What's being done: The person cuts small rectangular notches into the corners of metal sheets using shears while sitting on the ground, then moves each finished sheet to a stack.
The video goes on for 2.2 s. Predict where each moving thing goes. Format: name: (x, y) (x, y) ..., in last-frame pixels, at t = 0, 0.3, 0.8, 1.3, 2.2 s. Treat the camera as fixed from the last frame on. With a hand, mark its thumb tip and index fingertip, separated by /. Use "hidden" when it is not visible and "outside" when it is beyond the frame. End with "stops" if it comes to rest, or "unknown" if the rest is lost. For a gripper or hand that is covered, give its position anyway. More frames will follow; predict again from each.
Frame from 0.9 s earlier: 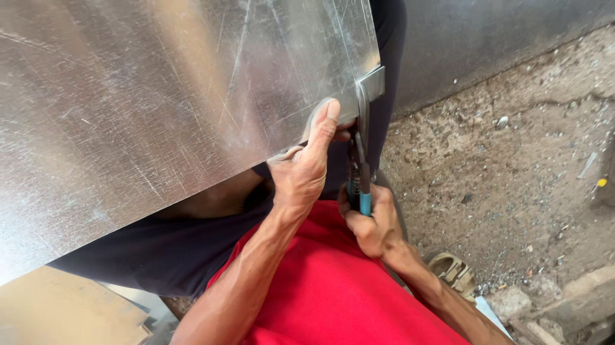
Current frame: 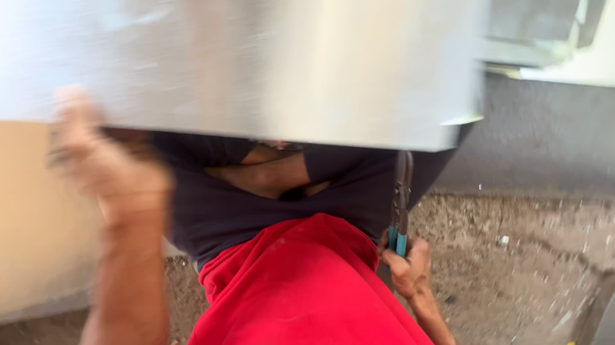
large shiny metal sheet: (250, 62) (335, 28) (297, 22) (290, 27) (288, 69)
metal shears with blue handles: (402, 203) (377, 184) (299, 154) (313, 152) (403, 184)
left hand: (152, 101)/(183, 102) (323, 100)/(321, 138) (228, 110)/(237, 105) (231, 106)/(242, 102) (397, 116)/(400, 111)
right hand: (389, 251)/(384, 245) (373, 238)/(363, 233) (303, 225)/(289, 188) (320, 210)/(312, 197) (379, 241)/(371, 206)

